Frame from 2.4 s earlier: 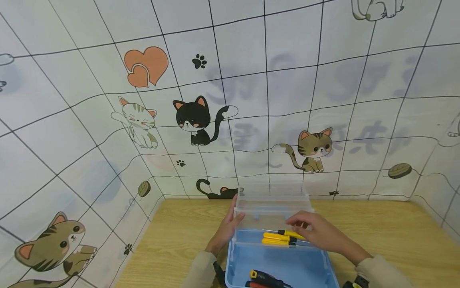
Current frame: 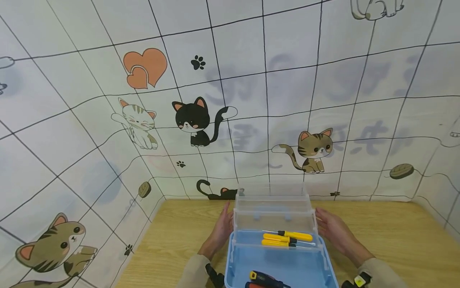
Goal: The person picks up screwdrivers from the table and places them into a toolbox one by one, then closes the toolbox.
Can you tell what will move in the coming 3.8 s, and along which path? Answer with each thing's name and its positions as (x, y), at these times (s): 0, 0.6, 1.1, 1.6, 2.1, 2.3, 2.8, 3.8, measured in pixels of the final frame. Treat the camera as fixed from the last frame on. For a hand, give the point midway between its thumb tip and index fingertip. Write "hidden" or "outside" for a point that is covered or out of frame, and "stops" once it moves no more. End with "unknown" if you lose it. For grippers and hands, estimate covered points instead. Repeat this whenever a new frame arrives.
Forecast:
right hand: (321, 207) (320, 206) (320, 203) (320, 198) (320, 197) (319, 195) (320, 196) (327, 198)

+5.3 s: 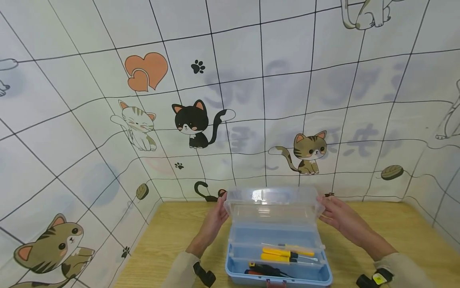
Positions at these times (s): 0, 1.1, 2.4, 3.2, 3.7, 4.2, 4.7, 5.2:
blue toolbox with clear lid: (276, 242) (276, 248) stops
left hand: (227, 196) (228, 214) (229, 235) (256, 229) (269, 229) (269, 229) unknown
right hand: (321, 198) (322, 224) (322, 244) (304, 240) (285, 256) (274, 278) (264, 287) outside

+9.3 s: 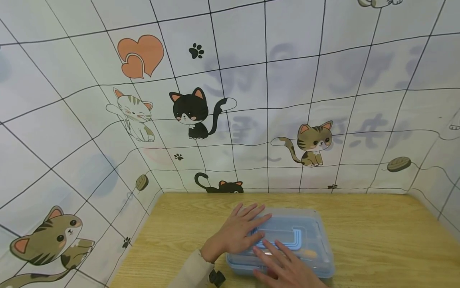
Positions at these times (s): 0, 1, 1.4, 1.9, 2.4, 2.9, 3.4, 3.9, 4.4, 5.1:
right hand: (262, 274) (257, 278) (259, 279) (260, 279) (269, 277) (268, 277) (269, 282) (265, 274) (271, 279) (267, 261)

